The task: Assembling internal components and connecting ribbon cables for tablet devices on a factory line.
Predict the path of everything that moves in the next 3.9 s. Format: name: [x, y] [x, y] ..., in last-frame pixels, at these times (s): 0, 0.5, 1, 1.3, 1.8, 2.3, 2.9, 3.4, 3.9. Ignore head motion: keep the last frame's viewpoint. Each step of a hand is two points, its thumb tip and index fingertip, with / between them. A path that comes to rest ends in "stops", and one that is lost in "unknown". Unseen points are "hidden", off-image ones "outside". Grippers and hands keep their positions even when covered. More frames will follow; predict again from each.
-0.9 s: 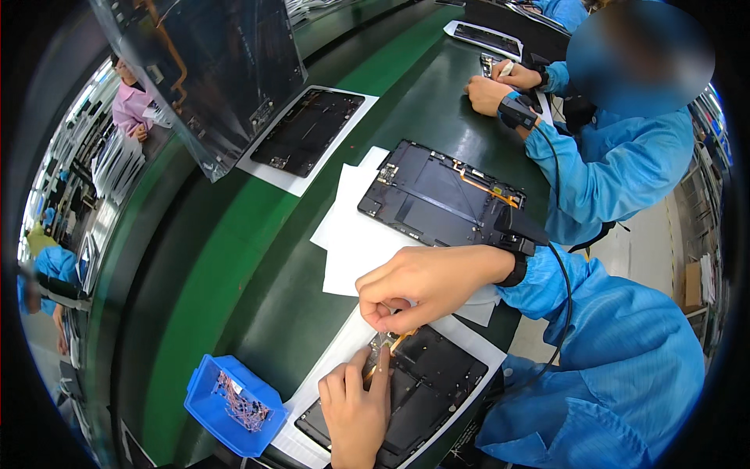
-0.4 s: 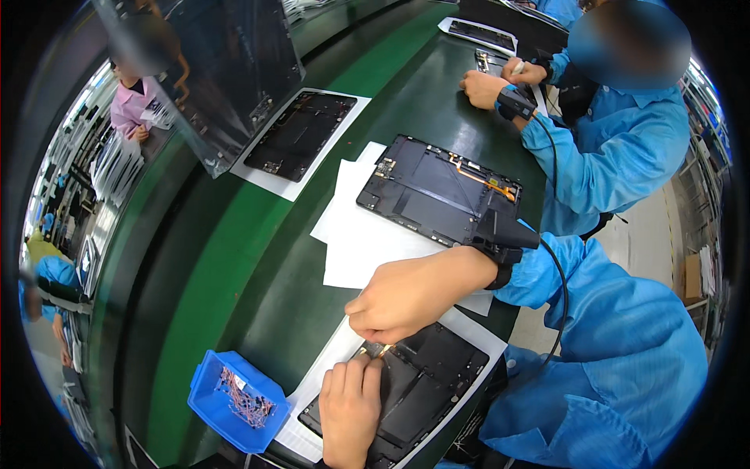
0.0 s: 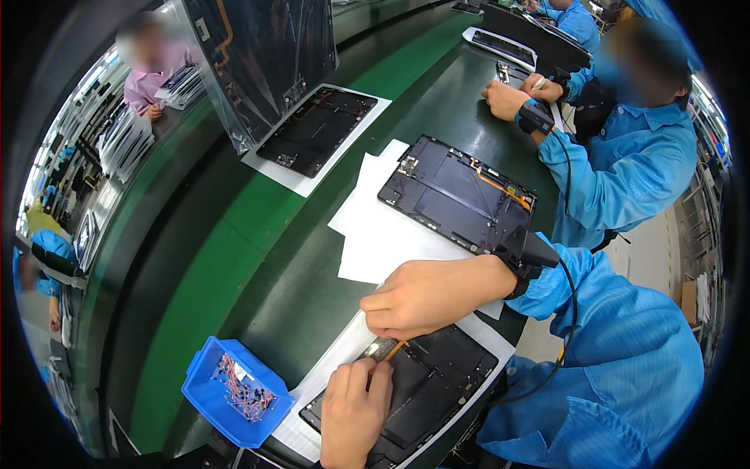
orange ribbon cable: [397, 347] [394, 351] [391, 352] [398, 341] [398, 343] [397, 341] [397, 340] [398, 340] [412, 325]
left hand: [390, 373]/[386, 360] [402, 375]/[381, 383] [401, 372]/[382, 380] [390, 369]/[379, 372] [384, 363]/[382, 340] [386, 368]/[385, 342] [383, 368]/[384, 342] [383, 366]/[385, 341] [384, 373]/[400, 341]
right hand: [390, 336]/[394, 320] [404, 335]/[399, 325] [414, 344]/[408, 332] [413, 333]/[394, 321] [415, 340]/[411, 333] [411, 347]/[418, 338] [413, 350]/[419, 342] [423, 353]/[423, 343] [438, 345]/[438, 335]

